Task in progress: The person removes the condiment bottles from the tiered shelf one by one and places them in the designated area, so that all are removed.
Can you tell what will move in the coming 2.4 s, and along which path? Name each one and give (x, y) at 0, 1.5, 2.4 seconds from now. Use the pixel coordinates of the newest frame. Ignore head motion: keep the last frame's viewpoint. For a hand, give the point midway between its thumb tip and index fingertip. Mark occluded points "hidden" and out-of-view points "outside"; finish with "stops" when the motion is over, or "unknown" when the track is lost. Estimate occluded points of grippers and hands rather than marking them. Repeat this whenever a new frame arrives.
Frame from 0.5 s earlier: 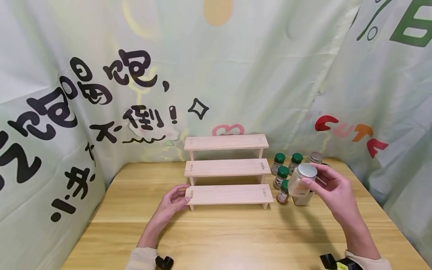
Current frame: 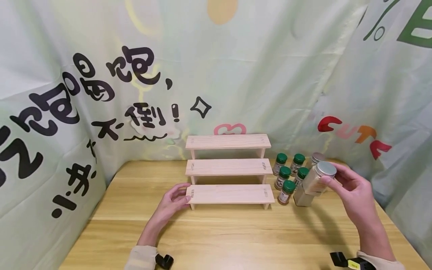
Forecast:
silver-lidded glass spice jar: (319, 178) (333, 191) (329, 197)
right hand: (329, 172) (346, 186) (342, 194)

